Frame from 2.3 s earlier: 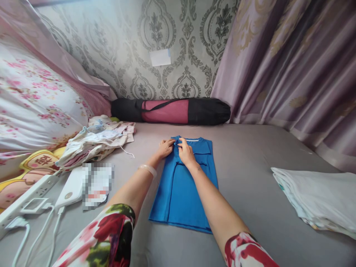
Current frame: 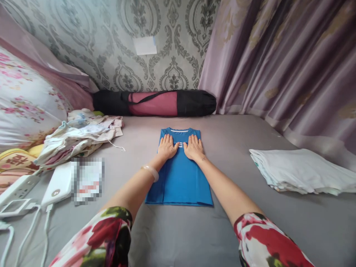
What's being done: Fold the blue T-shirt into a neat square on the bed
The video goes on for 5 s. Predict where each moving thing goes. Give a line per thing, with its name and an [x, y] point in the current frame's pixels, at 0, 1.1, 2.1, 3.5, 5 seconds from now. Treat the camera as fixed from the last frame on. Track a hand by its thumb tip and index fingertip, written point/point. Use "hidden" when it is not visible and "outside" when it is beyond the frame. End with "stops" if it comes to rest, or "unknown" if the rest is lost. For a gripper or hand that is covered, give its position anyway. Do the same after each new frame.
blue T-shirt: [180, 168] [179, 167] [179, 163] [179, 158] [180, 157]
left hand: [179, 144]/[172, 137] [170, 210]/[169, 188] [150, 194]/[158, 189] [177, 200]/[178, 179] [167, 186]/[171, 171]
right hand: [185, 144]/[191, 137] [189, 204]/[190, 182] [209, 196]/[199, 190] [180, 196]/[176, 179] [196, 177]/[195, 161]

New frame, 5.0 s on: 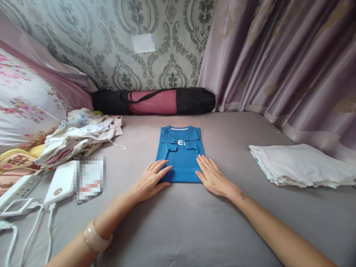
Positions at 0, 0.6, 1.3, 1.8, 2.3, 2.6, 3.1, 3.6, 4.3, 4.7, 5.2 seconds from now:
blue T-shirt: [181, 154] [181, 151] [182, 159] [181, 170] [182, 159] [181, 159] [181, 158] [179, 158] [180, 160] stops
left hand: [168, 183]/[172, 168] [168, 173]/[169, 172] [152, 183]/[166, 178] [155, 168]/[154, 171] [159, 146]/[161, 146] [161, 145]/[160, 147] [161, 144]/[159, 147] [174, 152]/[173, 146] [174, 153]/[166, 145] [173, 151]/[165, 142] [175, 154]/[167, 145]
right hand: [197, 173]/[196, 157] [199, 176]/[189, 170] [217, 186]/[197, 177] [207, 167]/[206, 172] [202, 146]/[202, 148] [201, 145]/[202, 147] [201, 145]/[203, 147] [182, 149]/[181, 143] [186, 151]/[190, 144] [191, 149]/[196, 141] [190, 151]/[196, 144]

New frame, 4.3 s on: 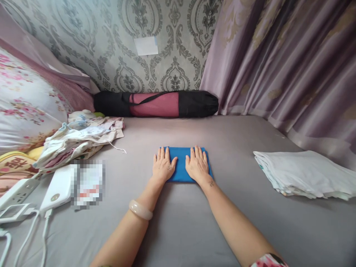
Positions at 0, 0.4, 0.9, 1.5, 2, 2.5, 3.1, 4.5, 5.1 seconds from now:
left hand: [176, 158]/[167, 148] [175, 155]/[167, 146] [176, 159]/[169, 149] [183, 167]/[179, 157] [178, 161]/[174, 153] [177, 159]/[173, 151] [177, 158]/[170, 148] [149, 150]/[151, 144] [143, 150]/[146, 145]
right hand: [188, 156]/[192, 148] [194, 154]/[199, 145] [193, 156]/[199, 148] [187, 164]/[189, 154] [181, 160]/[182, 151] [182, 159]/[184, 149] [192, 155]/[198, 147] [167, 155]/[174, 147] [155, 155]/[161, 146]

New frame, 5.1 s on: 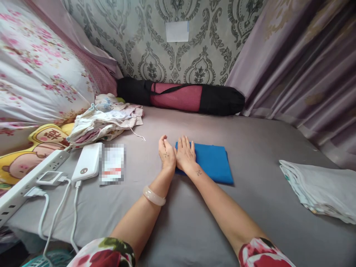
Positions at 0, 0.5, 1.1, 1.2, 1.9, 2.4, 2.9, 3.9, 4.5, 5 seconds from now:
blue T-shirt: [203, 162] [204, 162] [204, 162] [204, 162] [200, 161] [199, 161] [199, 161] [200, 162] [204, 161] [209, 138]
left hand: [164, 141]/[167, 136] [166, 139]/[168, 135] [185, 147]/[188, 139] [182, 145]/[184, 138] [175, 144]/[175, 138] [177, 144]/[177, 137] [193, 152]/[188, 144] [187, 145]/[186, 142] [192, 145]/[188, 140] [186, 135]/[190, 134]
right hand: [175, 148]/[180, 139] [173, 150]/[176, 142] [189, 158]/[189, 147] [189, 158]/[188, 148] [203, 156]/[204, 146] [210, 154]/[214, 146] [212, 154]/[217, 147] [215, 151]/[213, 146] [222, 150]/[219, 148] [239, 144]/[228, 142]

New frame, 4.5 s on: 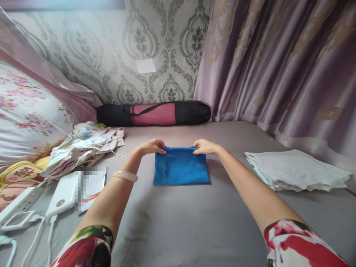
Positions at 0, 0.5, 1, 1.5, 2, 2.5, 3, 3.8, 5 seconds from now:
blue T-shirt: [181, 166] [181, 145] [182, 160] [181, 161] [182, 161] [182, 161] [182, 161] [182, 161] [178, 161]
left hand: [167, 153]/[165, 150] [160, 146]/[164, 144] [160, 168]/[167, 168] [180, 158]/[175, 151] [178, 155]/[177, 147] [178, 154]/[178, 147] [180, 155]/[180, 148] [177, 155]/[172, 148] [157, 144]/[161, 147]
right hand: [195, 153]/[193, 152] [205, 145]/[196, 144] [201, 166]/[193, 168] [183, 158]/[183, 150] [182, 155]/[182, 147] [182, 154]/[181, 147] [183, 155]/[182, 148] [189, 154]/[191, 147] [189, 154]/[194, 148]

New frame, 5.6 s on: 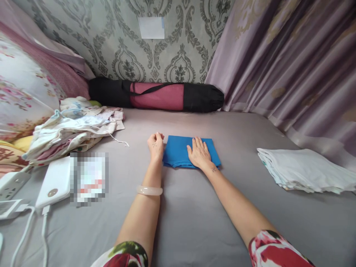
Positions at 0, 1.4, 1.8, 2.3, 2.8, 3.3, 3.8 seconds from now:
left hand: [158, 133]/[163, 136] [157, 133]/[161, 135] [151, 132]/[156, 135] [176, 140]/[177, 135] [183, 147]/[180, 139] [182, 145]/[171, 137] [173, 148]/[169, 150]
right hand: [189, 146]/[194, 139] [171, 146]/[175, 137] [161, 149]/[166, 139] [184, 144]/[187, 136] [190, 146]/[192, 138] [198, 149]/[202, 140] [214, 149]/[213, 152]

